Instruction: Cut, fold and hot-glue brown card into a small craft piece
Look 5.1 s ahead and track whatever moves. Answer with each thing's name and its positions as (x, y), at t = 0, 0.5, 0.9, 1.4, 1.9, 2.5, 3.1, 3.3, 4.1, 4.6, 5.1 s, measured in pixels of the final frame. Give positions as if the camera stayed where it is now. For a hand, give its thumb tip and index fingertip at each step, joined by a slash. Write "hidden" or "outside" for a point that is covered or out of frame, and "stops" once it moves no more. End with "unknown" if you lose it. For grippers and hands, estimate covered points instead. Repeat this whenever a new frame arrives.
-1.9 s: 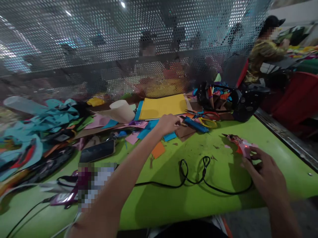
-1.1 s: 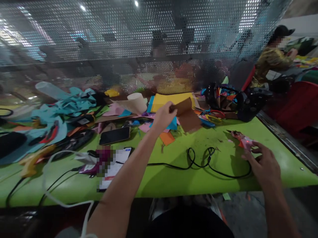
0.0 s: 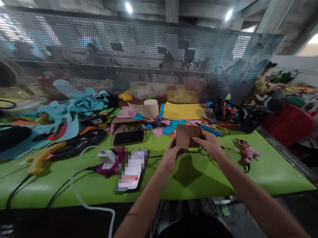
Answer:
brown card piece: (188, 136) (184, 141) (179, 138) (180, 138) (178, 137) (177, 135) (184, 139) (183, 139) (188, 141) stops
scissors with red and yellow handles: (217, 126) (217, 126) (217, 126) (219, 119) (222, 145) (214, 157) (213, 156) (213, 156) (212, 155) stops
left hand: (183, 144)/(181, 138) (187, 144)/(183, 139) (179, 140)/(177, 139) (178, 139)/(177, 138) (179, 140)/(175, 134) (178, 139)/(174, 134) (186, 144)/(182, 137) (186, 143)/(181, 137) (189, 146)/(185, 140) (189, 147)/(186, 140) (190, 148)/(187, 141)
right hand: (193, 137)/(192, 132) (209, 130)/(205, 129) (216, 126)/(217, 123) (221, 122)/(219, 115) (236, 147)/(213, 147) (225, 157)/(206, 159) (222, 157)/(204, 160) (219, 157)/(205, 160) (219, 155)/(205, 159) (214, 155)/(207, 160) (213, 154)/(206, 158)

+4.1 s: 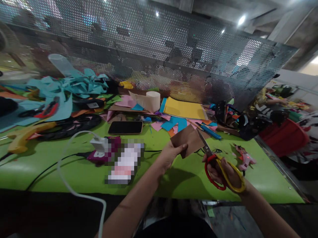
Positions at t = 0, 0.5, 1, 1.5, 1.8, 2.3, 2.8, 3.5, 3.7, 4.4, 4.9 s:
scissors with red and yellow handles: (211, 157) (210, 155) (209, 154) (210, 153) (211, 150) (206, 136) (209, 135) (212, 134) (211, 135) (209, 135) (207, 136)
left hand: (188, 145)/(185, 138) (189, 146)/(185, 138) (190, 147)/(187, 140) (191, 148)/(189, 143) (190, 146)/(187, 139) (192, 146)/(187, 139) (185, 138)/(185, 138) (184, 139)/(185, 138) (185, 139)/(185, 137) (188, 143)/(184, 138) (190, 145)/(182, 135)
right hand: (220, 158)/(203, 160) (214, 158)/(205, 161) (213, 156)/(204, 159) (212, 152)/(204, 158) (212, 152)/(206, 154) (195, 145)/(201, 135) (198, 141)/(202, 133) (201, 140)/(203, 134) (201, 140)/(203, 134) (200, 141)/(202, 135) (197, 144)/(199, 135)

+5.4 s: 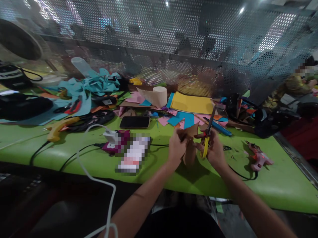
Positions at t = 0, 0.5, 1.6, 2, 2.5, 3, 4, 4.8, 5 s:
brown card piece: (189, 132) (168, 122) (168, 122) (175, 123) (177, 124) (190, 133) (195, 133) (194, 135) (193, 136)
brown card offcut: (190, 155) (184, 159) (213, 128) (210, 126) stops
scissors with red and yellow handles: (208, 134) (193, 142) (219, 119) (222, 121) (201, 165) stops
left hand: (188, 136)/(185, 133) (166, 126)/(163, 122) (164, 125)/(163, 123) (171, 126)/(170, 124) (172, 127)/(170, 125) (185, 135)/(186, 133) (194, 139)/(192, 133) stops
right hand: (195, 142)/(203, 131) (191, 150)/(194, 140) (221, 126)/(220, 117) (220, 123)/(223, 118) (208, 165)/(195, 156) (197, 138)/(194, 138) (199, 137)/(200, 139) (203, 138)/(205, 136) (202, 137)/(203, 138)

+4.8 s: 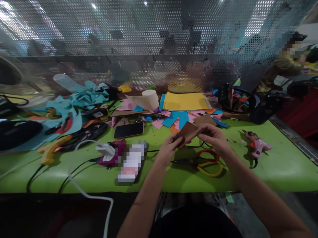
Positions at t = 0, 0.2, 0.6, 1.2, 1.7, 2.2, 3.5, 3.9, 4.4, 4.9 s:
brown card piece: (188, 134) (188, 135) (189, 138) (186, 130) (185, 132) (182, 130) (182, 133) (179, 134) (192, 148) (195, 138)
left hand: (186, 138)/(186, 134) (186, 137)/(186, 134) (184, 135)/(187, 136) (185, 137)/(182, 129) (175, 132)/(180, 128) (181, 134)/(181, 131) (180, 132)/(181, 132) (177, 131)/(176, 129) (190, 142)/(191, 142) (192, 146)/(192, 141)
right hand: (197, 135)/(199, 134) (195, 135)/(198, 136) (196, 134)/(197, 135) (196, 132)/(199, 132) (196, 133)/(199, 134) (188, 140)/(192, 139) (192, 134)/(193, 140) (189, 138)/(192, 145) (185, 136)/(190, 136) (194, 127)/(197, 127)

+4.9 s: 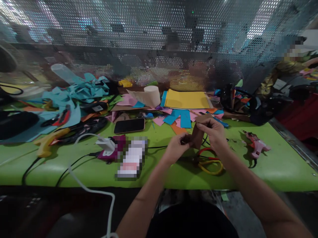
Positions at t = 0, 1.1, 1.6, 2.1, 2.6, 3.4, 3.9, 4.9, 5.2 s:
brown card piece: (197, 136) (180, 136) (177, 136) (181, 139) (183, 141) (183, 142) (184, 141) (189, 143) (188, 143)
scissors with red and yellow handles: (200, 160) (198, 160) (221, 149) (207, 143) (201, 144) (203, 145) (207, 143) (204, 126) (204, 126)
left hand: (194, 144)/(194, 140) (182, 131)/(180, 131) (179, 128)/(177, 130) (183, 132)/(181, 133) (185, 134)/(185, 135) (187, 134)/(186, 134) (187, 134)/(187, 134) (189, 134)/(190, 132) (188, 134)/(190, 133)
right hand: (196, 125)/(200, 126) (215, 167)/(199, 157) (221, 159)/(213, 144) (204, 156)/(201, 143) (199, 155)/(196, 143) (201, 157)/(199, 147) (202, 153)/(204, 144) (197, 134)/(199, 126) (198, 135)/(199, 127)

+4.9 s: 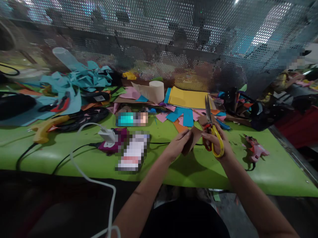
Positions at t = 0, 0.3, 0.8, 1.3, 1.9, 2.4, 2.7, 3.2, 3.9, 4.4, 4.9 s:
brown card piece: (192, 141) (192, 141) (191, 141) (192, 142) (198, 138) (193, 133) (170, 118) (188, 127) (195, 130) (196, 130) (200, 134)
scissors with red and yellow handles: (210, 126) (210, 126) (211, 125) (209, 125) (219, 125) (217, 127) (205, 146) (201, 158) stops
left hand: (194, 133)/(193, 131) (193, 132)/(193, 132) (193, 133)/(193, 132) (195, 134)/(196, 135) (202, 148)/(197, 127) (188, 132)/(188, 128) (173, 124)/(171, 120) (188, 132)/(187, 126) (191, 130)/(198, 133) (197, 134)/(201, 134) (195, 139)/(200, 139)
right hand: (202, 133)/(204, 126) (202, 134)/(203, 126) (202, 134)/(202, 126) (201, 135)/(203, 127) (205, 131)/(211, 124) (206, 134)/(210, 126) (208, 153)/(204, 144) (207, 143)/(200, 131) (200, 129)/(204, 131) (200, 128)/(204, 130) (196, 133)/(199, 122)

